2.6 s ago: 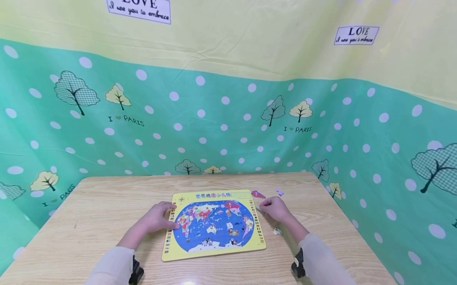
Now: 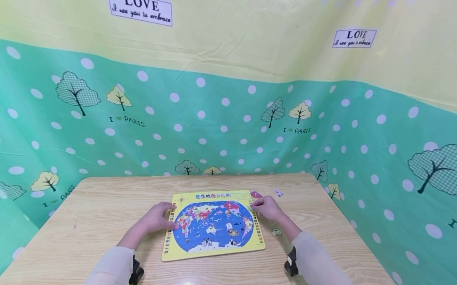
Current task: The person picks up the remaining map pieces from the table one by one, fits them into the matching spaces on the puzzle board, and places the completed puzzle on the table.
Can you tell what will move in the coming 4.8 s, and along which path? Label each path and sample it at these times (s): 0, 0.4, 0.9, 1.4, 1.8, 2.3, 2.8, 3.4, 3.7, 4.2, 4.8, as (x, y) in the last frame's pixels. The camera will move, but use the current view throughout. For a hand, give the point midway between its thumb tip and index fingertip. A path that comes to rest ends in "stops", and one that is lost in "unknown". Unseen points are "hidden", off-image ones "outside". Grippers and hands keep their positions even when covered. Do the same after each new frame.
tiny pinkish map piece: (250, 207) (248, 207) (246, 208) (244, 209) (242, 209) (239, 210) (237, 210) (235, 210) stops
right hand: (249, 209) (248, 210) (246, 210) (243, 211) (241, 212) (239, 213) (236, 214) stops

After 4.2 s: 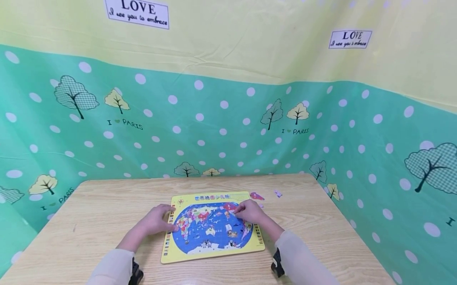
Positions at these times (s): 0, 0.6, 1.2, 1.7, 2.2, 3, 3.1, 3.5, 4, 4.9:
right hand: (233, 217) (232, 217) (233, 217) (233, 217) (237, 213) (252, 203) (254, 203) (262, 201) (273, 198) (280, 195)

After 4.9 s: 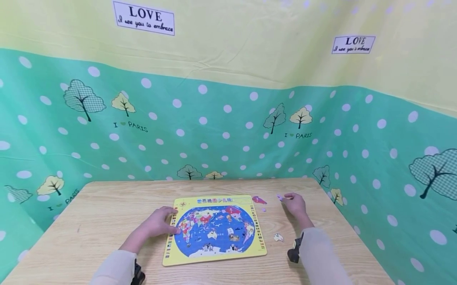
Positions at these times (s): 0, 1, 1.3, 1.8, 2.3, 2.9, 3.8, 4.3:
light purple map piece: (281, 197) (280, 197) (280, 197) (280, 198) (279, 198) (276, 197) (273, 198) (270, 198)
right hand: (283, 199) (283, 201) (282, 201) (282, 202) (281, 203) (277, 201) (274, 202) (271, 202)

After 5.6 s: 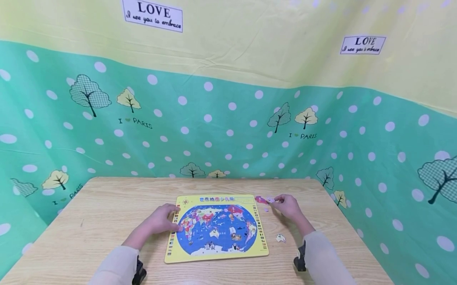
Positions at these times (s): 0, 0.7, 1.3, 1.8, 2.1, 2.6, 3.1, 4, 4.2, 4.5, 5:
light purple map piece: (271, 200) (269, 200) (268, 201) (266, 201) (266, 201) (265, 202) (263, 202) (260, 204) (259, 204) (258, 205) (255, 205)
right hand: (272, 204) (271, 205) (269, 205) (268, 205) (267, 205) (266, 206) (264, 207) (260, 207) (260, 207) (259, 208) (256, 208)

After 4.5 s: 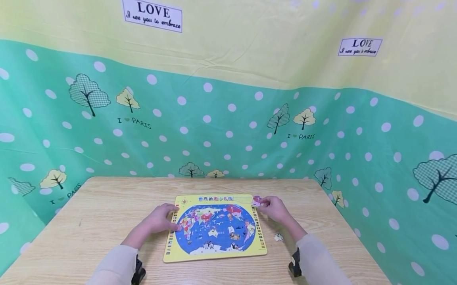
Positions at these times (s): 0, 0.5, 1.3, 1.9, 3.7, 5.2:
light purple map piece: (256, 204) (254, 205) (251, 206) (247, 208) (241, 213) (239, 213)
right hand: (257, 208) (255, 208) (251, 210) (248, 212) (241, 216) (237, 216)

